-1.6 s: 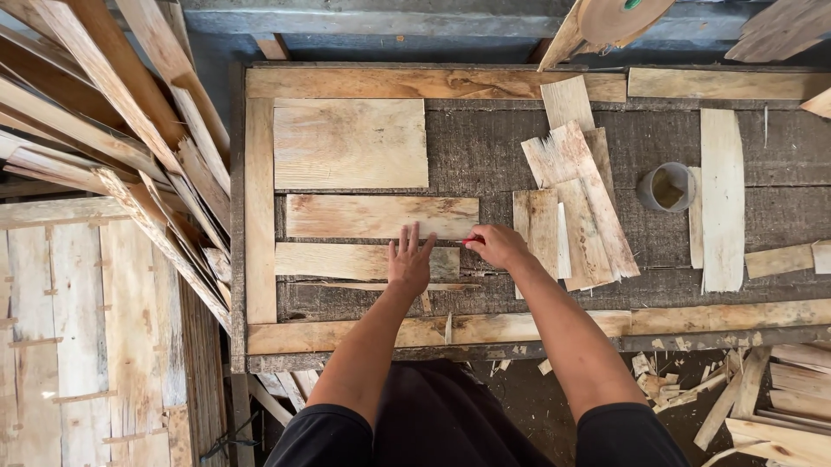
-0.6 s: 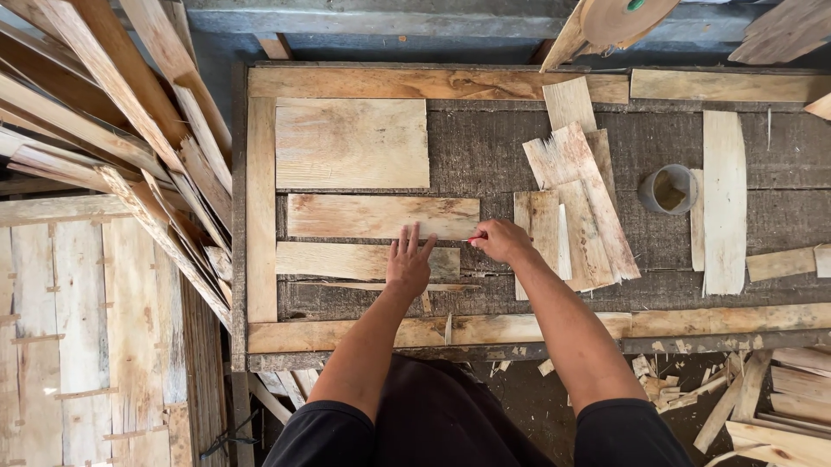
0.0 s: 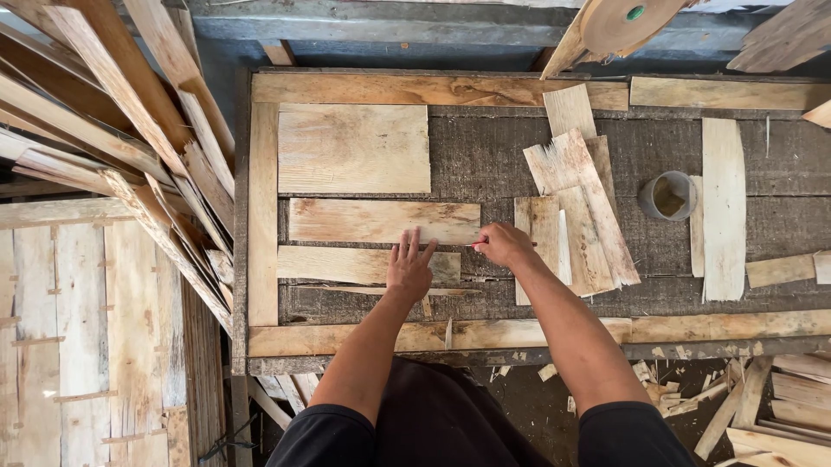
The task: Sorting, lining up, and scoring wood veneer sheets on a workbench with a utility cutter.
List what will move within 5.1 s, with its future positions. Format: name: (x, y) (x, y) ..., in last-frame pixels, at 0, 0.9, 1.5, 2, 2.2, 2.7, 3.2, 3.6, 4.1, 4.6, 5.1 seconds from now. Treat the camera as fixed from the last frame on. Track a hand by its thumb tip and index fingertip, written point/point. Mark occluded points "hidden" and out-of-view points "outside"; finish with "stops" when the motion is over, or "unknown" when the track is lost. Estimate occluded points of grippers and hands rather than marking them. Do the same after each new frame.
red utility cutter: (480, 241) (487, 244) (488, 242) (505, 241) (506, 245) (490, 259) (485, 239) (495, 242) (489, 231) stops
left hand: (425, 269)/(435, 237) (426, 270)/(433, 238) (425, 269)/(432, 237) (425, 272)/(430, 237) (426, 274)/(430, 239) (421, 271)/(426, 239) (384, 267)/(373, 238) (382, 276)/(374, 240) (379, 269)/(366, 235) stops
right hand: (475, 248)/(481, 250) (482, 249)/(490, 247) (482, 249)/(490, 247) (498, 247)/(505, 245) (497, 251)/(506, 249) (487, 260)/(493, 255) (472, 240)/(488, 230) (477, 236)/(489, 231) (474, 227)/(480, 228) stops

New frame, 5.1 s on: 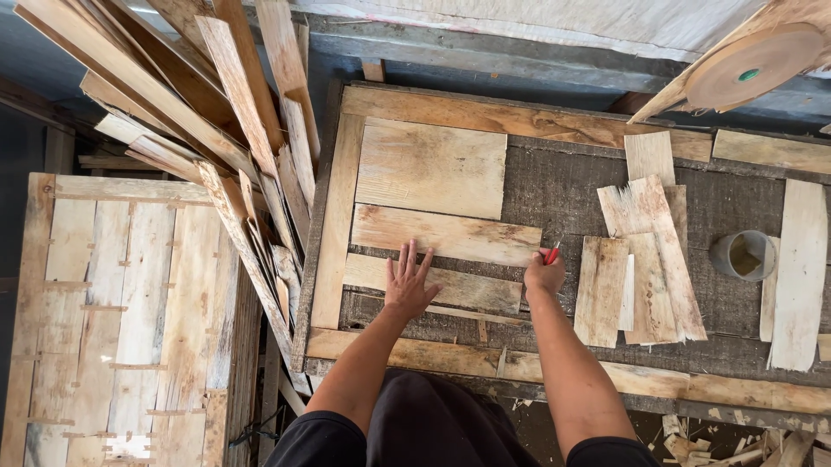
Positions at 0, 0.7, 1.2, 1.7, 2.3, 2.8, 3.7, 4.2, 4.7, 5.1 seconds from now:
red utility cutter: (551, 258) (546, 258) (545, 256) (541, 254) (537, 259) (496, 284) (499, 330) (492, 351) (519, 340) (507, 360)
left hand: (442, 286)/(430, 247) (442, 285)/(428, 246) (441, 285)/(428, 246) (438, 286)/(426, 245) (431, 291)/(427, 248) (420, 293)/(419, 263) (431, 274)/(430, 269) (426, 279)/(426, 273) (430, 286)/(429, 273) (452, 329)/(445, 328)
right hand: (536, 254)/(541, 252) (533, 254)/(537, 251) (531, 252)/(537, 248) (527, 252)/(536, 250) (520, 259)/(535, 253) (483, 287)/(493, 283) (490, 332)/(492, 320) (487, 358)/(489, 356) (507, 342)/(509, 345) (488, 366)/(510, 353)

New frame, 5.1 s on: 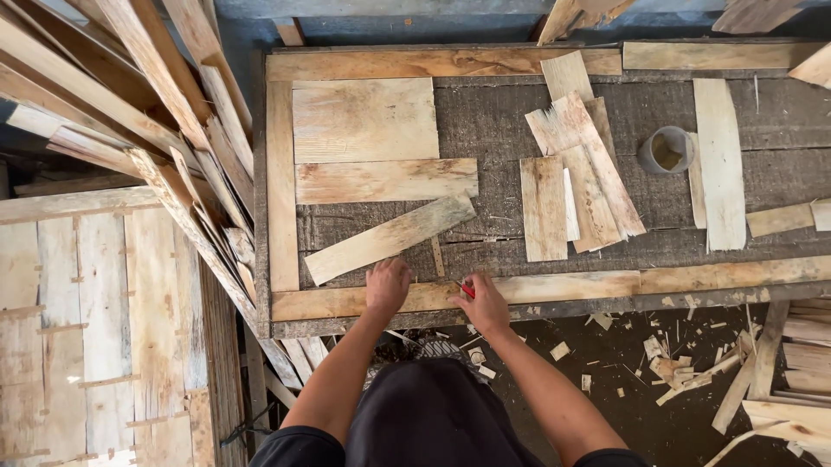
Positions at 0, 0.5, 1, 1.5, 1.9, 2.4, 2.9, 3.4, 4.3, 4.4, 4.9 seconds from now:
red utility cutter: (467, 291) (460, 290) (450, 304) (502, 236) (498, 228) (469, 266) (477, 272) (475, 269) (615, 204) (611, 203) (590, 208)
pale veneer strip with grey end: (391, 239) (391, 239) (391, 239) (388, 237) (386, 239) (384, 240) (390, 243) (413, 272) (555, 174) stops
left hand: (410, 271)/(404, 272) (407, 288)/(406, 278) (401, 280)/(405, 276) (404, 252)/(392, 225) (399, 254)/(387, 221) (397, 254)/(385, 219) (395, 233)/(399, 228) (430, 263)/(435, 256) (533, 235)/(536, 214) (534, 237)/(538, 215) (543, 235)/(538, 221)
right hand: (450, 299)/(470, 284) (460, 296)/(464, 288) (450, 312)/(454, 308) (495, 235)/(497, 227) (498, 231)/(499, 220) (463, 267)/(467, 268) (457, 275)/(459, 279) (462, 269)/(471, 262) (609, 202)/(617, 195) (606, 204)/(616, 191) (589, 200)/(598, 193)

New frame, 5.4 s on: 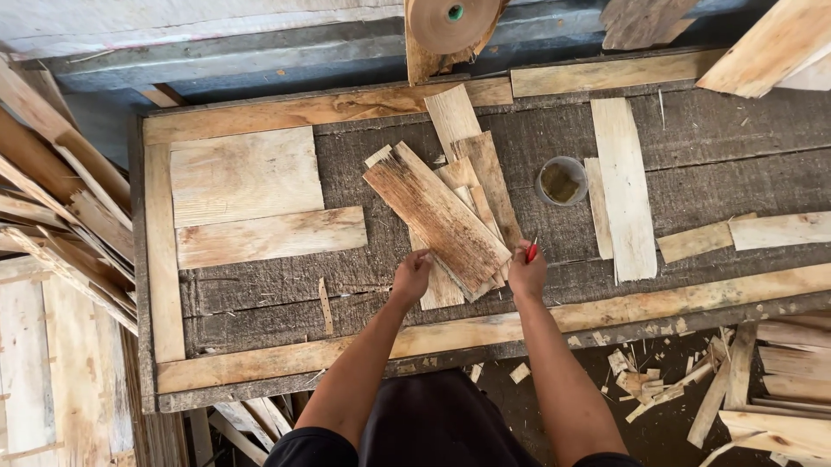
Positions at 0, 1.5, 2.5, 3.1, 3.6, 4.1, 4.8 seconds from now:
red utility cutter: (531, 253) (455, 280) (369, 284) (366, 295) (353, 291) (351, 291) (364, 256)
wide brown-stained veneer sheet with jagged end: (438, 218) (394, 222) (315, 275) (323, 250) (266, 261) (255, 275) (279, 289)
short narrow tan strip: (325, 305) (325, 305) (325, 305) (325, 305) (330, 308) (341, 308) (328, 216)
left hand: (428, 257)/(425, 251) (393, 259)/(397, 252) (264, 285)/(272, 274) (285, 296)/(289, 310) (240, 285)/(247, 289) (229, 298)/(239, 303) (255, 309)/(262, 309)
right hand: (520, 248)/(520, 242) (430, 280)/(435, 284) (354, 265)/(356, 261) (365, 271)/(365, 273) (331, 294)/(341, 295) (335, 294)/(344, 299) (347, 254)/(353, 251)

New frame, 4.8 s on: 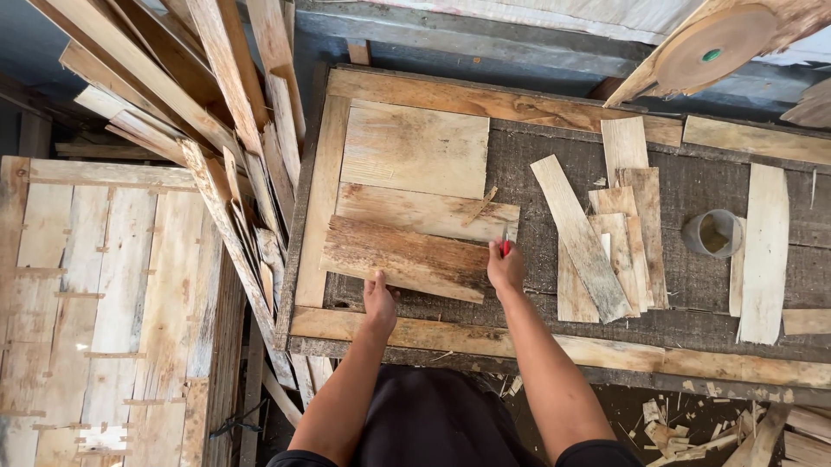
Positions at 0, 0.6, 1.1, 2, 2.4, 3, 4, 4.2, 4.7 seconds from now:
red utility cutter: (505, 248) (517, 268) (507, 255) stops
left hand: (379, 271)/(385, 273) (391, 276)/(388, 300) (404, 283)/(388, 254) (403, 289)/(390, 255) (400, 287)/(389, 254) (399, 284)/(382, 254) (392, 278)/(374, 251) stops
right hand: (489, 242)/(492, 240) (496, 260)/(500, 255) (485, 250)/(494, 248) stops

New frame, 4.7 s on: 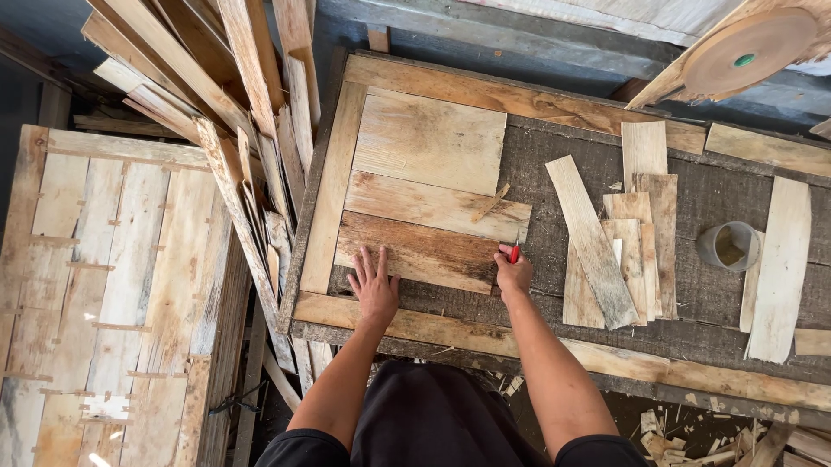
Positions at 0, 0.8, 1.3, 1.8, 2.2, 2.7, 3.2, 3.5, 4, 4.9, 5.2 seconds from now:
red utility cutter: (514, 254) (514, 255) (513, 255) (512, 253) (508, 260) (569, 280) (602, 287) (606, 272) (532, 286) (478, 264) (469, 273)
pale veneer strip with grey end: (591, 241) (591, 241) (591, 241) (591, 241) (591, 241) (591, 241) (586, 231) (582, 226) (473, 246) (427, 265) (420, 279)
left hand: (397, 274)/(381, 246) (398, 274)/(382, 246) (397, 274)/(381, 245) (380, 273)/(382, 245) (392, 268)/(379, 247) (454, 272)/(445, 244) (462, 285)/(454, 258) (462, 283)/(455, 257) (471, 260)/(462, 256) (405, 288)/(395, 282) (396, 306)/(385, 274)
right hand: (496, 254)/(500, 247) (495, 255)/(500, 247) (496, 254)/(500, 249) (498, 252)/(501, 247) (501, 257)/(502, 246) (556, 277)/(574, 269) (572, 287)/(616, 264) (596, 268)/(601, 275) (514, 291)/(521, 278) (469, 265)/(472, 264) (459, 276)/(464, 273)

